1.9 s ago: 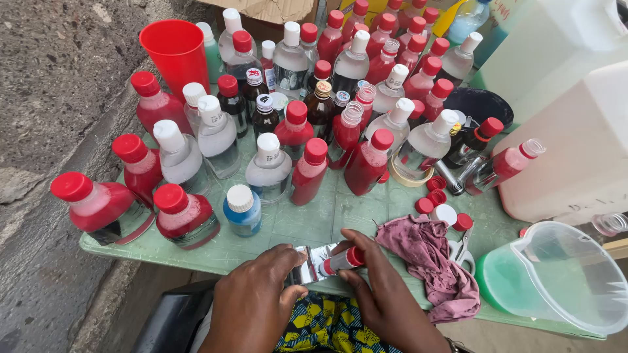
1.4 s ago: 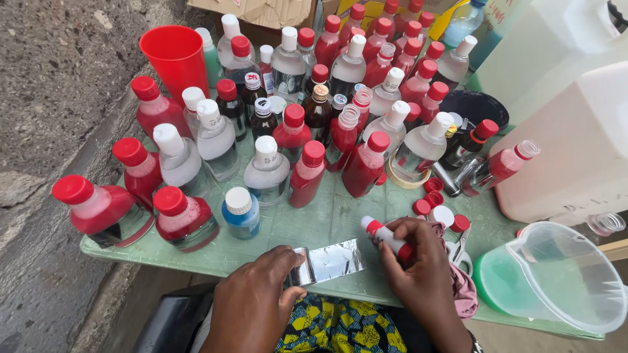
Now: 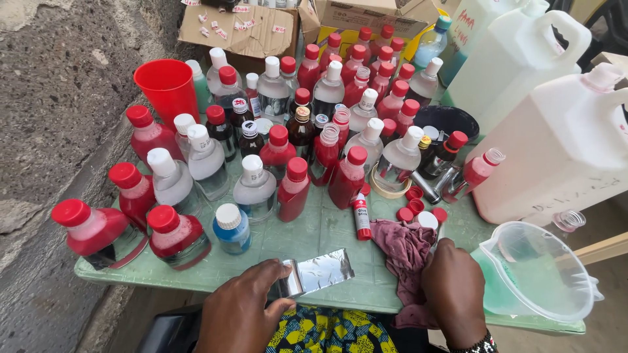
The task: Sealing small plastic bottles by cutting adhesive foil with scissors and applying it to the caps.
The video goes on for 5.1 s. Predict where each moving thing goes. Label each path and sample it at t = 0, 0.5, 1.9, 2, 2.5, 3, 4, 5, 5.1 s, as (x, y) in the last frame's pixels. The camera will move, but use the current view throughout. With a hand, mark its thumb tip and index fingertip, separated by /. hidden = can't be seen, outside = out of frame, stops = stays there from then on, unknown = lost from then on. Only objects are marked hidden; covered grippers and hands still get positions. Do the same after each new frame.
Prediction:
white-handled scissors: (437, 245) (447, 237) (404, 258) (398, 259) (383, 261) (366, 267) (354, 267) (337, 260) (335, 257)
roll of silver foil: (291, 278) (292, 278) (307, 248) (308, 249) (300, 228) (300, 228) (296, 228) stops
left hand: (292, 308)/(287, 269) (293, 303)/(290, 265) (289, 244)/(310, 234) (294, 240)/(312, 230) (324, 312)/(319, 277) (315, 301)/(315, 294) (282, 297)/(288, 293) (290, 295)/(287, 288) (290, 295)/(287, 288)
right hand: (437, 257)/(443, 262) (443, 249)/(462, 235) (388, 275)/(381, 248) (383, 278)/(376, 249) (379, 272)/(365, 250) (375, 287)/(362, 259) (367, 291)/(363, 257) (349, 293)/(352, 251) (349, 289)/(349, 248)

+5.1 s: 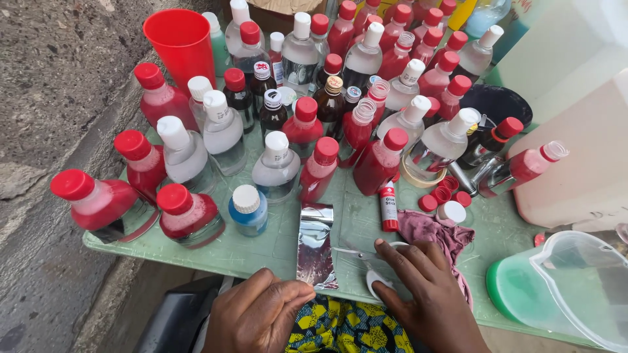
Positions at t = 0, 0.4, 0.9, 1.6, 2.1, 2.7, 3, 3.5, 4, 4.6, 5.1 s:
white-handled scissors: (368, 261) (351, 254) (347, 252) (344, 251) (337, 249) (345, 250) (361, 256) stops
cut piece of silver foil: hidden hidden hidden hidden hidden (316, 280) (316, 302) (326, 308) (336, 314) (345, 298) (355, 296)
left hand: (310, 293)/(307, 285) (310, 292)/(308, 290) (306, 293)/(306, 291) (309, 293)/(307, 289) (309, 296)/(306, 291) (314, 300)/(309, 298) (320, 306)/(314, 306) (319, 305)/(319, 308) (331, 314)/(329, 316) (338, 329)/(321, 264) (342, 312)/(338, 305)
right hand: (371, 285)/(376, 242) (358, 274)/(358, 236) (361, 267)/(355, 235) (354, 270)/(352, 233) (346, 267)/(344, 233) (354, 267)/(355, 247) (371, 272)/(382, 272) (377, 265)/(375, 256) (342, 326)/(343, 312) (365, 307)/(367, 307) (373, 296)/(375, 293)

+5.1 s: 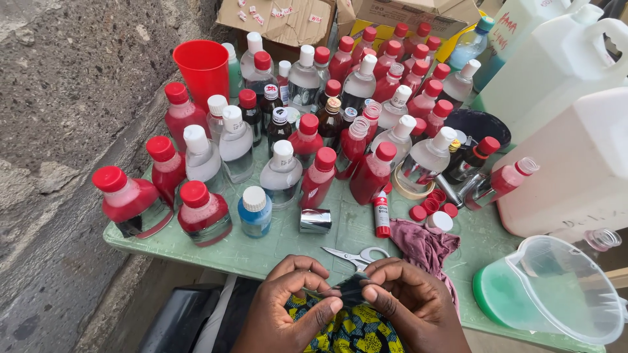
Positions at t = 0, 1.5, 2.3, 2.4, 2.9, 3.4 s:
cut piece of silver foil: (350, 289) (364, 275) (365, 282) (363, 283) (382, 290) (382, 271)
left hand: (338, 302)/(335, 297) (332, 299)/(325, 297) (333, 313)/(330, 302) (333, 317)/(330, 304) (314, 302)/(312, 280) (315, 230)/(316, 210)
right hand: (366, 290)/(368, 288) (380, 278)/(383, 276) (376, 288)/(378, 292) (377, 288)/(381, 293) (402, 296)/(407, 297) (405, 283)/(413, 289)

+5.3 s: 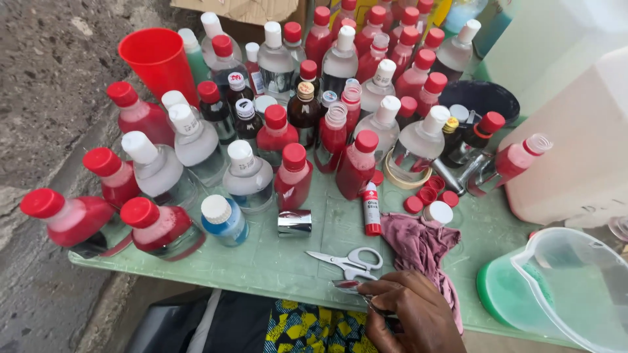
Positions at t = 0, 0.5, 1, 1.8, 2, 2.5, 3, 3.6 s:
cut piece of silver foil: (351, 287) (352, 286) (365, 283) (378, 281) (374, 289) (376, 278) (376, 276) (457, 297)
right hand: (373, 298)/(382, 309) (371, 307)/(374, 301) (386, 303)/(395, 303) (405, 288)/(407, 286) (402, 289)/(401, 288) (398, 279)/(400, 276) (390, 277)/(394, 275) (474, 314)/(479, 305)

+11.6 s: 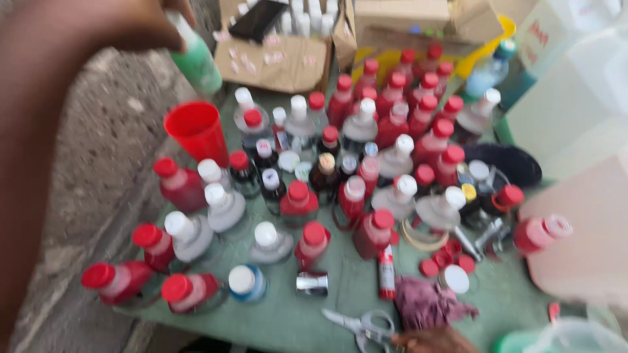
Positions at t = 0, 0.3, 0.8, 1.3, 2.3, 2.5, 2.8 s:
small green bottle with white cap: (194, 59) (252, 161) outside (312, 335) (305, 344) stops
left hand: (182, 64)/(197, 45) (228, 150)/(247, 128) outside (319, 339)/(305, 325) outside outside outside
right hand: (421, 352)/(405, 344) outside outside outside outside outside outside

